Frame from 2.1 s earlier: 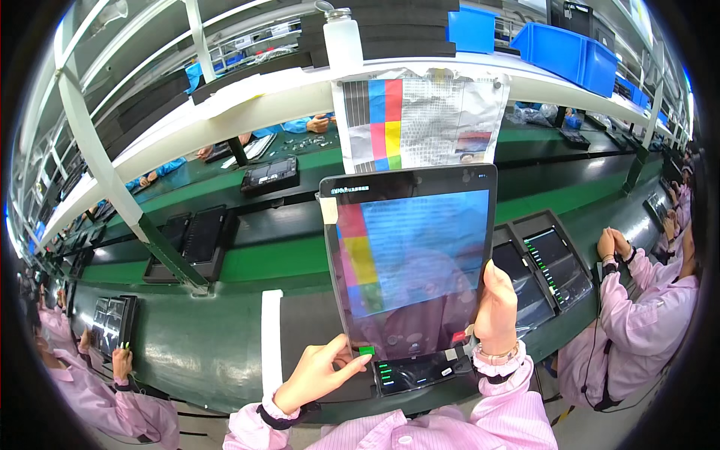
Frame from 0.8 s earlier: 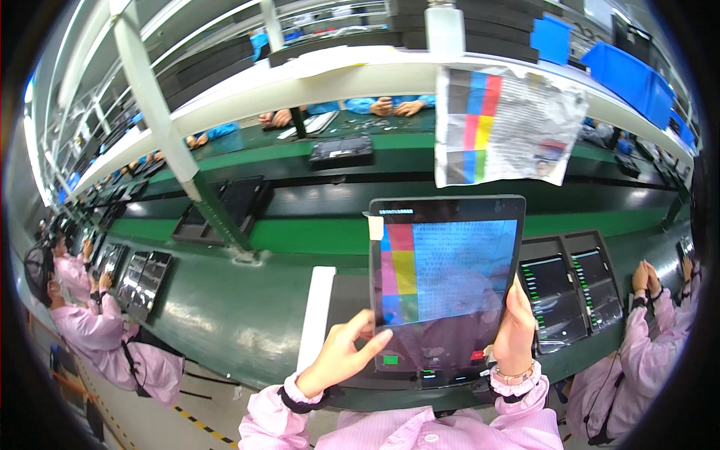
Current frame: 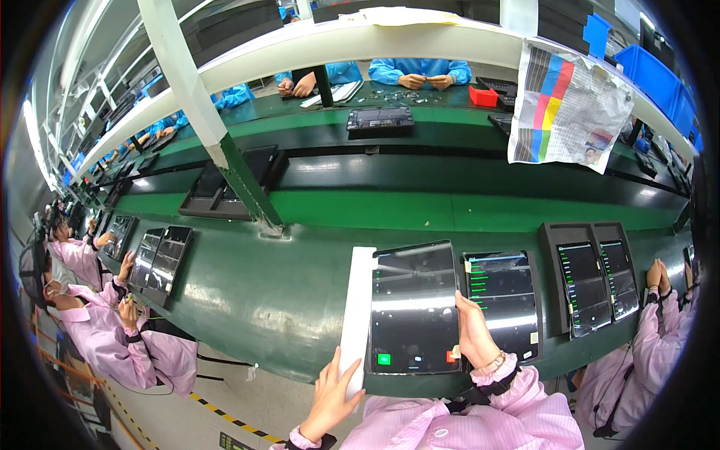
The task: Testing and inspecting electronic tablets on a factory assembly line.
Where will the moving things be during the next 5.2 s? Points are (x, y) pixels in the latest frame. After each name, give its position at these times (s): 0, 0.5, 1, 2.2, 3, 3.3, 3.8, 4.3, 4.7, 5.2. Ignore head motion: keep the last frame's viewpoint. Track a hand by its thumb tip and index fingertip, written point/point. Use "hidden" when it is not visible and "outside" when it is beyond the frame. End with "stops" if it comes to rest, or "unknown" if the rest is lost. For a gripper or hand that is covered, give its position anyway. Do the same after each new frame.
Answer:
black tablet: (414, 309) (409, 311) (409, 311) (409, 311) (409, 311) (409, 311) (409, 311) (409, 311) (409, 311) (412, 292)
black foam tray: (461, 321) (461, 321) (461, 321) (461, 321) (461, 321) (461, 321) (461, 321) (461, 321) (461, 321) (454, 300)
white foam strip: (357, 321) (445, 298) (457, 300) (457, 296) (457, 296) (458, 296) (458, 294) (363, 293) (321, 308) (324, 307)
left hand: (364, 397)/(359, 368) (450, 372)/(450, 338) (400, 386)/(394, 368) (369, 367)/(366, 356) (362, 372)/(364, 366) (366, 373)/(368, 367) (366, 372)/(367, 362) (384, 381)/(353, 347) (315, 367)/(297, 344) (378, 368)/(357, 318)
right hand: (459, 293)/(445, 295) (471, 333)/(473, 307) (444, 350)/(448, 319) (451, 343)/(453, 319) (451, 340)/(454, 319) (452, 339)/(454, 318) (460, 336)/(458, 317) (391, 368)/(382, 349) (503, 360)/(530, 321) (521, 356)/(548, 308)

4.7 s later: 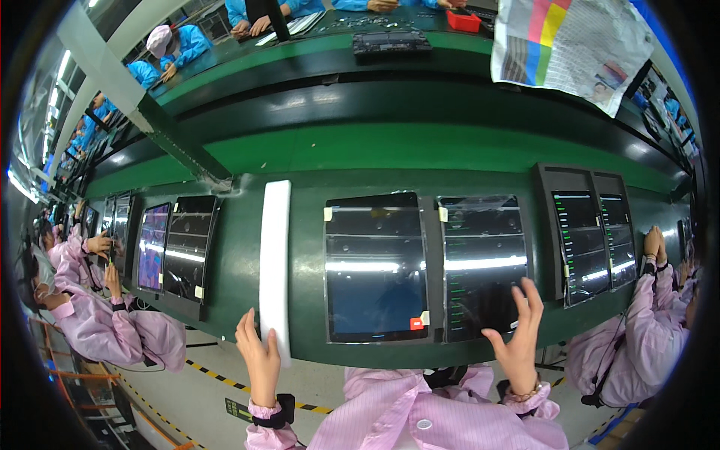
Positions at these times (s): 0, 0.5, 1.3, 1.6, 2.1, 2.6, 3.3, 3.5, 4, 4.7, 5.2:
black tablet: (375, 268) (379, 246) (358, 93) (161, 130) stops
black tablet: (486, 267) (493, 245) (452, 100) (221, 90) stops
black foam tray: (433, 273) (434, 254) (396, 104) (182, 121) stops
white foam strip: (274, 270) (275, 271) (275, 271) (279, 237) (329, 302) (345, 294) (349, 299) stops
black foam tray: (596, 234) (596, 234) (596, 234) (596, 234) (560, 237) (458, 267) (468, 290) stops
black tablet: (581, 245) (581, 245) (581, 245) (581, 245) (537, 255) (405, 284) (413, 286) (413, 286) (410, 286) (406, 272) (477, 284)
black tablet: (618, 238) (618, 238) (618, 238) (618, 238) (590, 243) (501, 283) (513, 304) stops
left hand: (278, 336)/(255, 313) (345, 334)/(312, 281) (302, 168)/(278, 126) (275, 221)/(263, 180) (330, 328)/(331, 297) (335, 304)/(326, 267) (365, 293)/(366, 253) (346, 309)/(337, 279) (349, 349)/(343, 341) (339, 311)/(352, 301) (387, 335)/(390, 297)
right hand: (486, 332)/(519, 289) (508, 321)/(542, 270) (458, 162)/(472, 132) (621, 196)/(627, 199) (614, 245)/(618, 232) (552, 285)/(558, 267) (504, 283)/(510, 251) (504, 284)/(513, 251) (512, 309)/(517, 280) (532, 314)/(538, 282) (601, 267)/(613, 226)

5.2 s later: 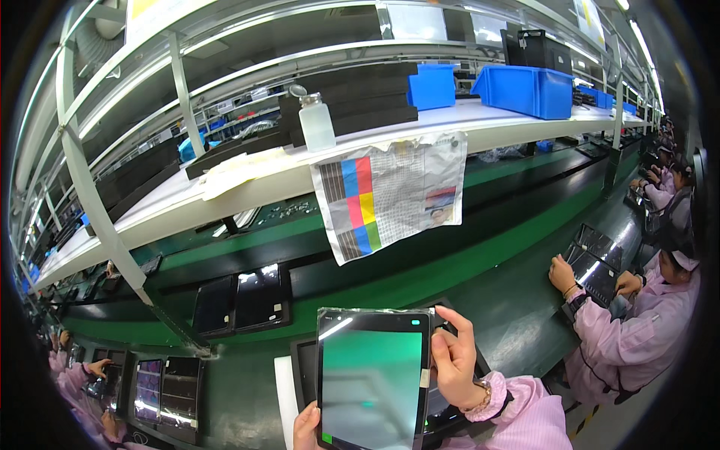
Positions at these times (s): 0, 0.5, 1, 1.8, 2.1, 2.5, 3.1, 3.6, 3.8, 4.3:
black tablet: (372, 382) (365, 353) (382, 268) (387, 293) (395, 324) (398, 329) (400, 319) (389, 318) stops
left hand: (329, 429)/(324, 406) (309, 385)/(322, 375) (355, 333)/(348, 306) (358, 330)/(352, 306) (358, 330)/(354, 316) (353, 336)/(351, 325) (371, 408)/(364, 394) (362, 403)/(357, 397) (357, 403)/(356, 396) (352, 399)/(353, 398)
right hand: (434, 340)/(436, 312) (434, 326)/(404, 329) (440, 241)/(421, 241) (445, 267)/(425, 263) (459, 298)/(437, 295) (467, 308)/(443, 301) (476, 302)/(458, 300) (469, 303)/(442, 295) unknown

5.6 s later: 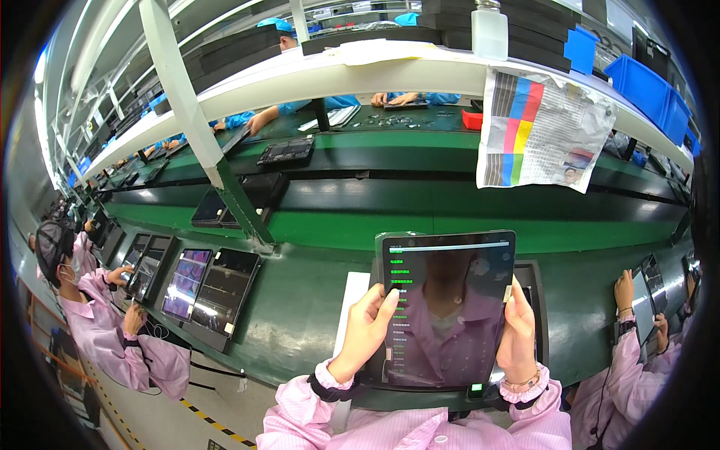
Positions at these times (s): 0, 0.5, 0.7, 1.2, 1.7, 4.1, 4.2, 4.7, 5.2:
white foam strip: (350, 332) (345, 341) (336, 336) (472, 302) (510, 365) stops
black tablet: (443, 310) (416, 307) (413, 303) (432, 303) stops
black tablet: (495, 371) (495, 371) (495, 371) (495, 371) (504, 337) (449, 342) (442, 336) (524, 248) (536, 202)
left hand: (395, 294)/(385, 312) (355, 398)/(337, 366) (356, 404)/(350, 371) (458, 366)/(467, 338) (392, 381)/(382, 359) (385, 361)/(395, 350) (378, 356)/(389, 345) (440, 293)/(453, 272) (482, 266)/(482, 226)
right hand: (512, 301)/(504, 269) (468, 289)/(458, 278) (458, 279)/(449, 274) (553, 331)/(547, 322) (537, 353)/(543, 345) (536, 327)/(520, 320) (526, 342)/(499, 343) (581, 260)/(564, 252) (573, 201)/(560, 201)

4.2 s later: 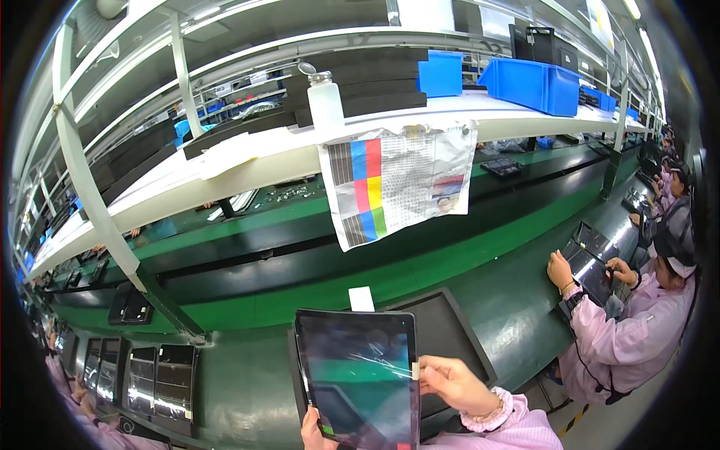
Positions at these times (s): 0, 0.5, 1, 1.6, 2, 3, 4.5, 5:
black tablet: (359, 382) (389, 293) (390, 248) (399, 261) (403, 293) (412, 308) (411, 309) (428, 323)
left hand: (316, 412)/(324, 401) (333, 349)/(349, 327) (369, 316)/(363, 280) (366, 312)/(369, 287) (358, 303)/(362, 314) (385, 409)/(371, 387) (382, 409)/(368, 388) (392, 388)/(376, 368)
right hand: (428, 370)/(406, 377) (462, 282)/(443, 280) (445, 229)/(431, 234) (456, 245)/(442, 246) (468, 279)/(453, 278) (504, 306)/(479, 292) (497, 305)/(479, 298) (498, 313)/(499, 276)

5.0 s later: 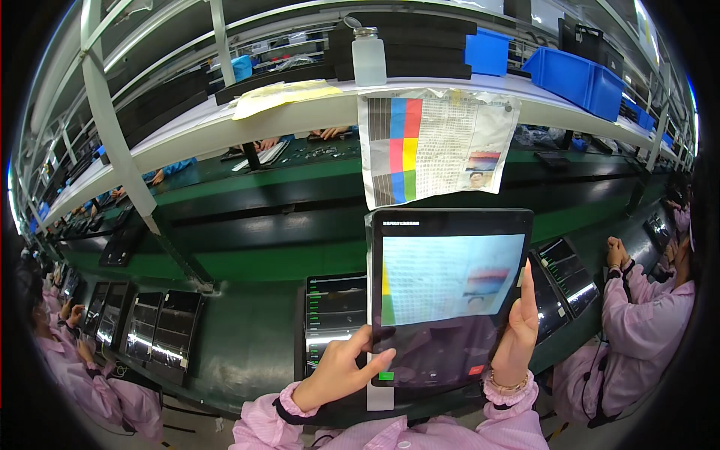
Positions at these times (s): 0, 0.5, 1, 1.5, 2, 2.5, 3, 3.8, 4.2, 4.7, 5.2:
white foam strip: (380, 398) (380, 398) (380, 398) (380, 398) (380, 398) (380, 325) (442, 302) (474, 309) stops
black tablet: (444, 298) (442, 300) (440, 293) (434, 295) (432, 315) (452, 311) (431, 314) stops
left hand: (396, 361)/(383, 338) (394, 370)/(383, 340) (384, 386)/(371, 364) (385, 377)/(378, 347) (373, 306)/(385, 300) (399, 383)/(399, 360) (442, 372)/(448, 350) (418, 392)/(409, 373) (420, 406)/(402, 374) (418, 394)/(399, 365) (418, 406)/(411, 387)
right hand: (517, 301)/(522, 263) (522, 312)/(514, 276) (522, 303)/(511, 272) (513, 306)/(510, 266) (497, 318)/(486, 297) (490, 295)/(483, 281) (464, 322)/(467, 294) (485, 318)/(485, 298) (485, 320)/(484, 299) (487, 318)/(486, 298) (493, 315)/(487, 307)

